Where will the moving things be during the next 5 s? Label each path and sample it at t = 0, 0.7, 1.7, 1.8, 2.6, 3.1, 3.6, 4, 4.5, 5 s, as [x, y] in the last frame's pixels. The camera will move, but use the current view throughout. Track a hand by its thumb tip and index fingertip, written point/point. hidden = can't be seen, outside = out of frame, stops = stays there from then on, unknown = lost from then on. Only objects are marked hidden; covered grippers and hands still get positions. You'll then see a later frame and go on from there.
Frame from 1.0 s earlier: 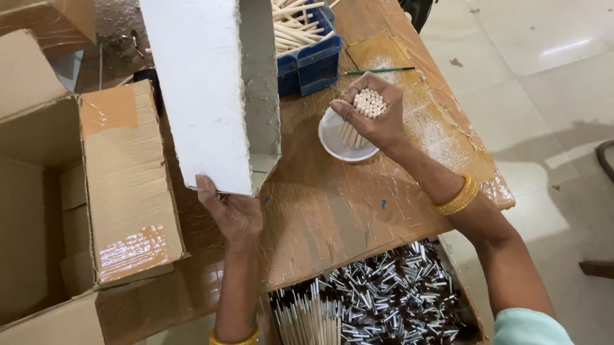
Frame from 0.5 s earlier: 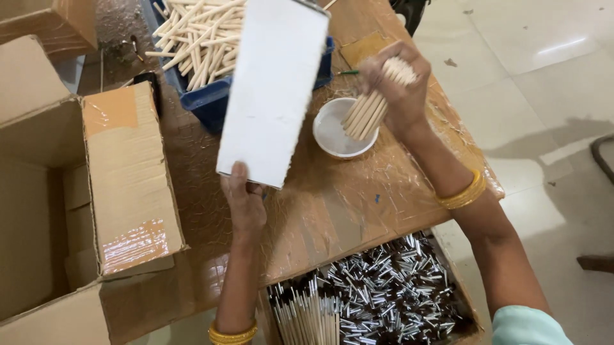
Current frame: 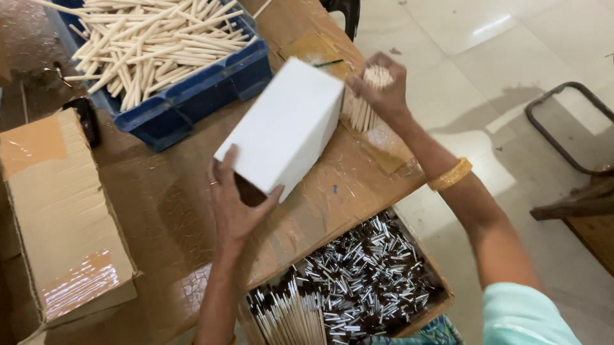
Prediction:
white cardboard box: [283, 129] [264, 169] stops
bundle of wooden sticks: [367, 98] [433, 168] [350, 320] [357, 332] [297, 315] [291, 304] [295, 309] [308, 304] [288, 307] [276, 315]
brush head with metal ferrule: hidden hidden hidden hidden hidden [304, 239] [319, 261] [326, 270] hidden hidden
left hand: [278, 192]/[226, 148] [299, 192]/[251, 175] [333, 331]/[335, 313] [331, 329]/[331, 311] [317, 319]/[302, 303] [309, 312]/[301, 297] [319, 321]/[312, 303] [326, 319]/[314, 296] [306, 313]/[296, 303] [296, 317]/[288, 304]
right hand: [354, 66]/[365, 66] [426, 153]/[436, 150] outside outside [319, 256]/[313, 250] [314, 245]/[314, 238] [321, 252]/[318, 259] [323, 261]/[325, 265] [299, 240]/[306, 242] [308, 237]/[306, 229]

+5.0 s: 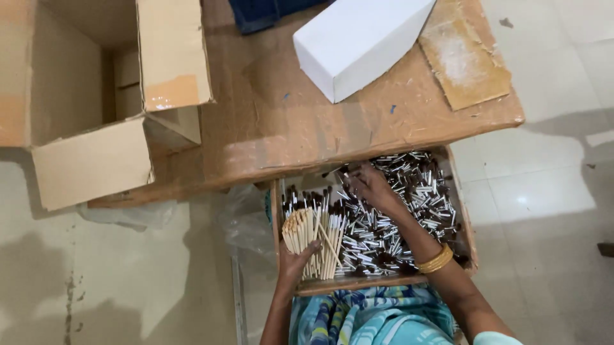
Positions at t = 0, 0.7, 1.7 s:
bundle of wooden sticks: [300, 233] [319, 239] [316, 237]
brush head with metal ferrule: [345, 174] [365, 204] hidden
left hand: [317, 241]/[312, 230] [340, 253]/[338, 241] [329, 244]/[323, 236]
right hand: [351, 178]/[350, 171] [372, 194]/[368, 199] [339, 182]/[348, 184]

